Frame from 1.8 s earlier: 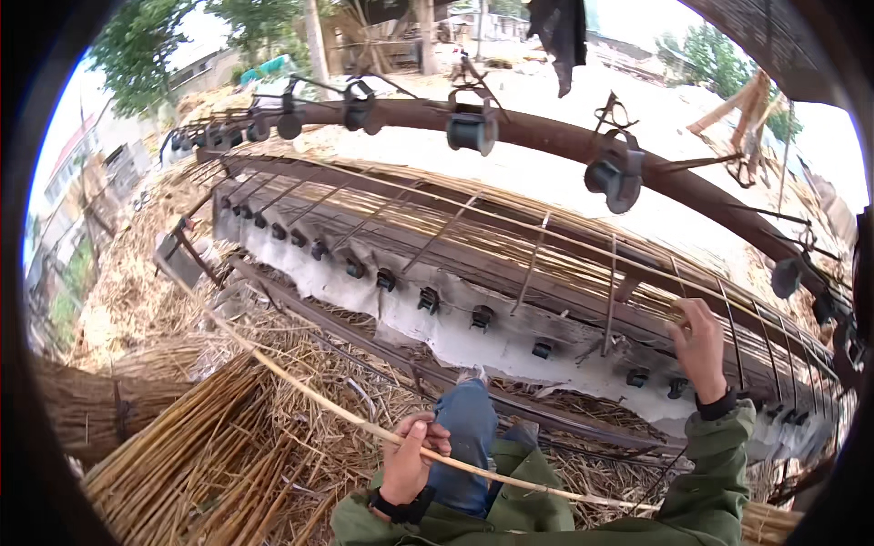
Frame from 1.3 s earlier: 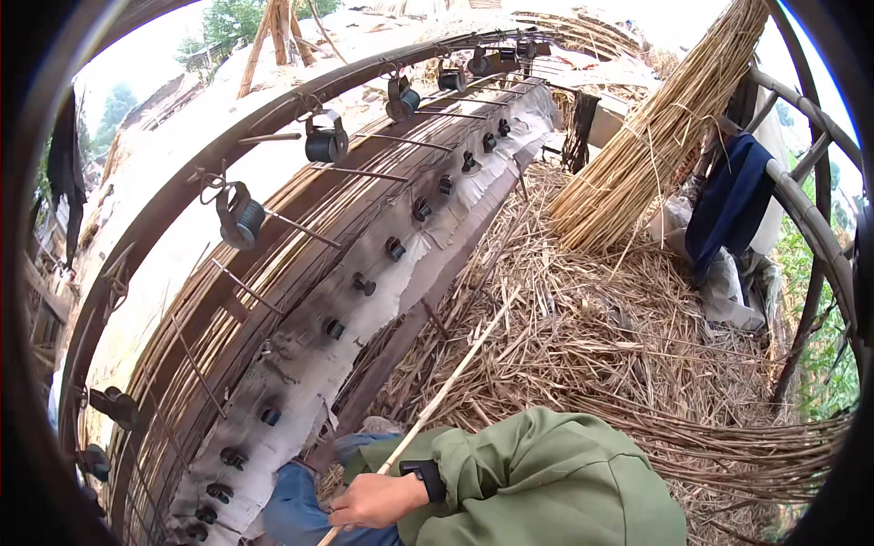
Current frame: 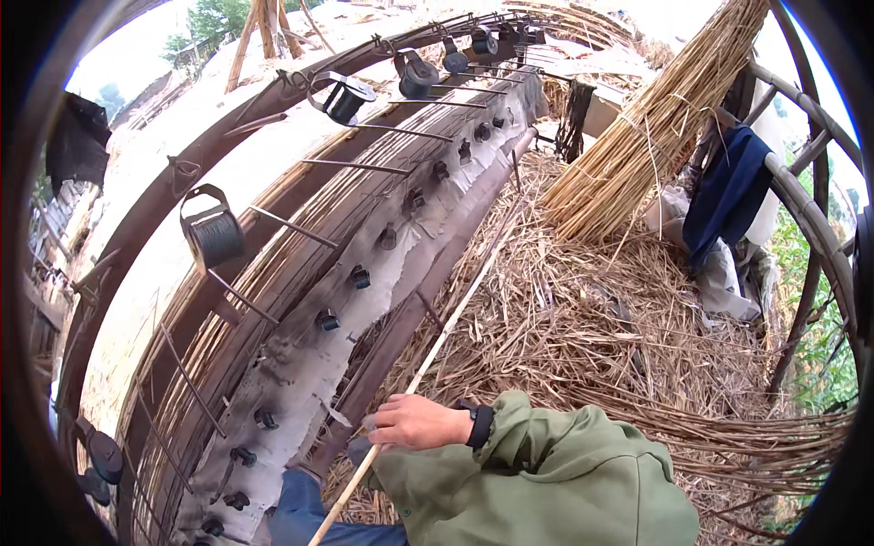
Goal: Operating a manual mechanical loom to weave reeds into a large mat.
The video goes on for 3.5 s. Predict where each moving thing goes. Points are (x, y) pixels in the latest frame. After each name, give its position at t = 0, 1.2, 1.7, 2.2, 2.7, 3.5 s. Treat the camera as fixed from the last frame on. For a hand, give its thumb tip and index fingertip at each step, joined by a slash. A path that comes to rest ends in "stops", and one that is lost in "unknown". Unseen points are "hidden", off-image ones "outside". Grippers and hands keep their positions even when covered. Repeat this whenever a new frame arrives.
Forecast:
long reed stalk: (389, 426) (155, 428) (133, 435) (106, 446) (146, 434) (146, 467)
left hand: outside (259, 523)/(250, 503) (287, 521)/(275, 505) (288, 519)/(279, 503) (182, 542)/(179, 532) (142, 524)/(142, 524)
right hand: (386, 450)/(379, 440) (213, 311)/(210, 307) (211, 285)/(211, 277) (200, 274)/(198, 269) (212, 299)/(212, 296) (220, 302)/(221, 297)

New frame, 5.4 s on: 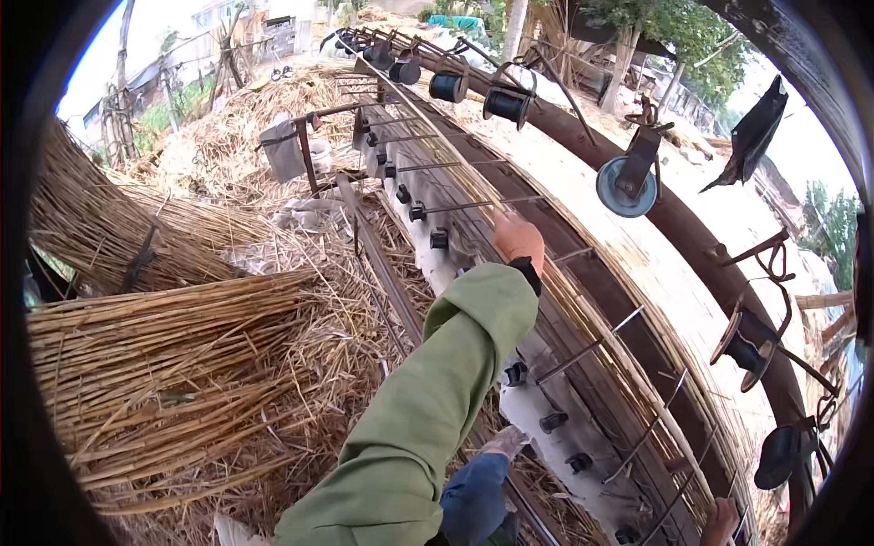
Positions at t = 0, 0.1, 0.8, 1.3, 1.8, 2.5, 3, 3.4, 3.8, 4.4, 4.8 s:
long reed stalk: (567, 308) (566, 304) (615, 306) hidden hidden (667, 490) (667, 490) (667, 490) (667, 490) hidden hidden
long reed stalk: hidden hidden hidden (102, 426) (95, 418) outside (435, 507) (577, 459) (569, 534) (716, 536) (733, 519)
left hand: (509, 211)/(499, 207) (512, 212)/(502, 208) (530, 210)/(514, 203) (280, 375)/(277, 363) (124, 393)/(127, 391) (526, 522)/(539, 518) (377, 357)/(384, 346) (557, 452)/(575, 441) (543, 516)/(566, 513) (651, 422)/(660, 417) (664, 421)/(696, 402)
right hand: (715, 507)/(715, 500) (715, 507)/(716, 498) (720, 505)/(731, 492) unknown

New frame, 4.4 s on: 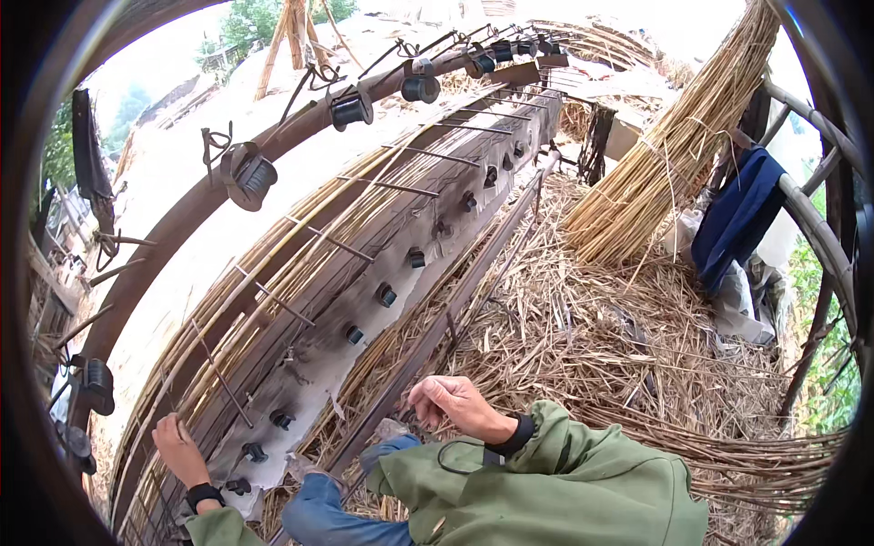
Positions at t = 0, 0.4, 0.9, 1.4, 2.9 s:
long reed stalk: (280, 280) (254, 273) (184, 354) hidden hidden
left hand: (178, 426)/(174, 418) (174, 414)/(150, 396) (176, 417)/(153, 402) (172, 426)/(158, 415) (299, 533)/(289, 527)
right hand: (426, 382)/(411, 402) (412, 390)/(404, 409) (424, 388)/(420, 409) (432, 390)/(427, 411) (249, 404)/(236, 389)

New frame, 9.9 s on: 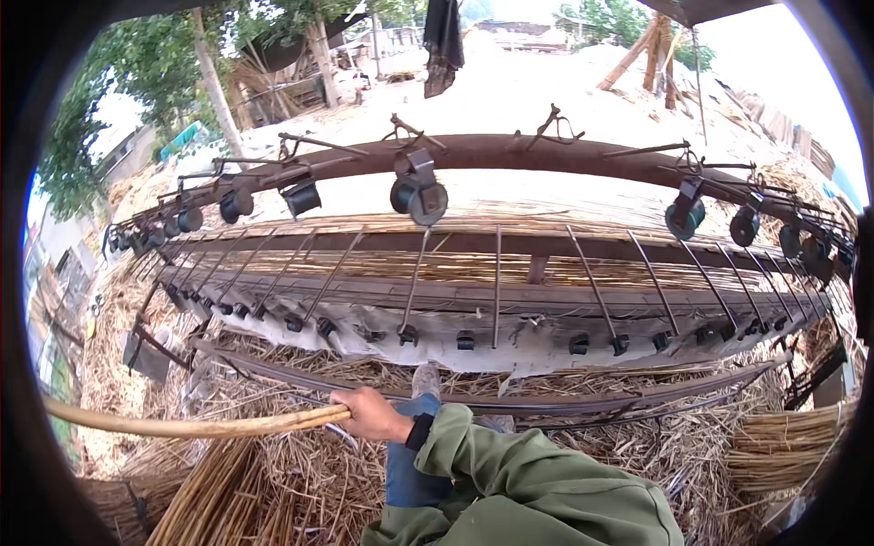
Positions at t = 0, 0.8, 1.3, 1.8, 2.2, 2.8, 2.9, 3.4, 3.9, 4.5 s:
reed stalk with dangling leaf: (205, 426) (542, 439) (490, 434) (394, 428) (468, 393) (682, 342) (680, 331) (674, 309) (662, 305) (655, 296)
long reed stalk: (205, 433) (537, 444) (487, 440) (340, 415) (443, 430) (568, 444) (567, 440) (564, 451) stops
left hand: (112, 505)/(104, 479) (303, 478)/(299, 448) (180, 436)/(177, 429) (256, 398)/(261, 395) (256, 376)/(263, 372) (299, 345)/(310, 342) (308, 349)/(328, 345) (276, 365)/(290, 359) (273, 360)/(296, 358) (298, 358)/(320, 355)
right hand: (341, 416)/(337, 406) (536, 451)/(548, 432) (505, 448)/(520, 438) (568, 450)/(576, 441) (595, 429)/(590, 414) (740, 336)/(742, 329) (714, 332)/(715, 325) (747, 306)/(746, 297) (734, 301)/(731, 294) (658, 310)/(659, 292)

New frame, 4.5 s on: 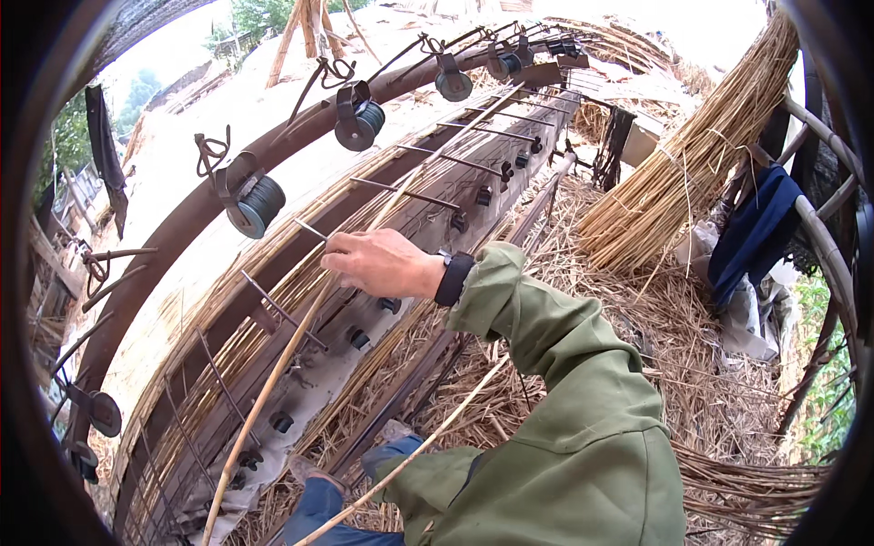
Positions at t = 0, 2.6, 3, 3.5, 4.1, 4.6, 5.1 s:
long reed stalk: (417, 453) (431, 420) (351, 367) (312, 347) (142, 468) (159, 439) hidden
right hand: (349, 281)/(334, 266) (368, 499)/(350, 486) (305, 457)/(297, 445) (269, 447)/(269, 436) (234, 349)/(220, 343) (240, 340)/(213, 323) (360, 539)/(359, 531)

